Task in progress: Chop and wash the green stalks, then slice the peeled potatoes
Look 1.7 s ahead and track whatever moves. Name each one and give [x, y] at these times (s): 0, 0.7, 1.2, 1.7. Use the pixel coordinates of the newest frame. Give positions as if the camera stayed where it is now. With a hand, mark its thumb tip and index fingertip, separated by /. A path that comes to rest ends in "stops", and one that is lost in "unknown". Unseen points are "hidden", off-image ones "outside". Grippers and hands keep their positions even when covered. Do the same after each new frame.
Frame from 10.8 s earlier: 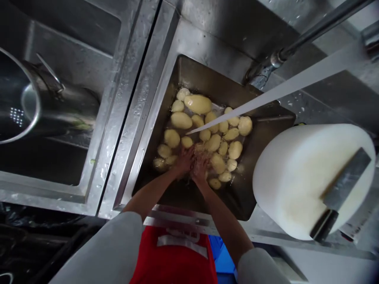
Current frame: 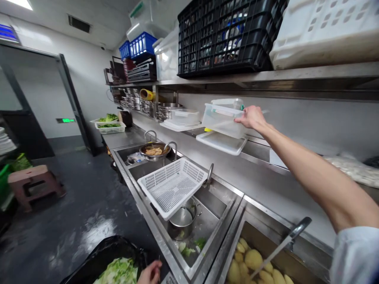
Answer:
large clear tub with green clips: [225, 122] [257, 152] [303, 247] [337, 274]
small clear plastic box: [227, 109] [249, 112] [298, 128] [225, 136]
clear plastic lid: hidden [299, 102] outside outside
left hand: [168, 266]/[166, 264] [202, 121]/[203, 108] [247, 150]/[248, 143] [219, 140]/[221, 136]
right hand: [234, 119]/[243, 120] [294, 163]/[309, 164] outside outside

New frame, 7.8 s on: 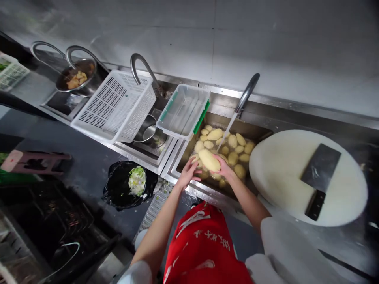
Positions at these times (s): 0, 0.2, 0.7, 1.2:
large peeled potato: [209, 160] [208, 172] [213, 205] [250, 222]
left hand: [198, 162]/[197, 158] [207, 168]/[202, 162] [204, 198]/[225, 202] [237, 203]/[254, 201]
right hand: [210, 153]/[207, 160] [207, 161]/[208, 168] [232, 215]/[222, 189] [280, 227]/[260, 212]

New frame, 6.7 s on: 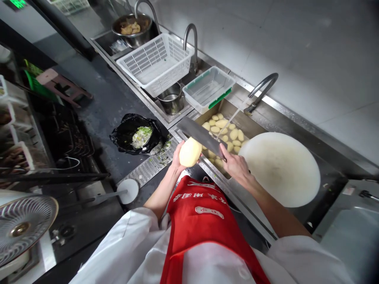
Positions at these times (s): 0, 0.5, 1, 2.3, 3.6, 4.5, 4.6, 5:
cleaver with black handle: [203, 137] [185, 154] [186, 146] [251, 146] hidden [287, 186] [291, 184] [293, 179]
large peeled potato: [190, 152] [183, 155] [176, 158] [272, 169] [272, 169] [269, 169] [269, 170] [271, 174]
right hand: [226, 161]/[220, 145] [215, 169]/[206, 156] [213, 162]/[206, 149] [259, 168]/[263, 170] unknown

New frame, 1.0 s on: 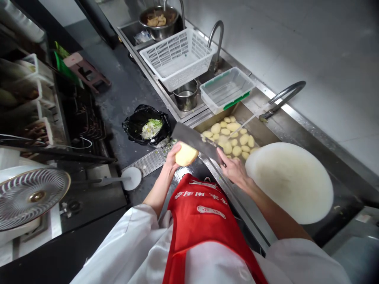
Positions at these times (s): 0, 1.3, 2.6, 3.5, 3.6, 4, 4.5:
cleaver with black handle: [198, 144] [264, 154] hidden [297, 202] [303, 200] [305, 195] [300, 189]
large peeled potato: [186, 154] [282, 181] [282, 181] [278, 181] [279, 182] [280, 185] [277, 185]
left hand: [181, 142]/[186, 141] [247, 151]/[251, 145] [160, 112]/[163, 112] [285, 184]/[280, 173] [284, 184]/[284, 176] [290, 188]/[288, 189] [289, 186]/[289, 188]
right hand: [223, 164]/[218, 149] [270, 178]/[275, 180] unknown

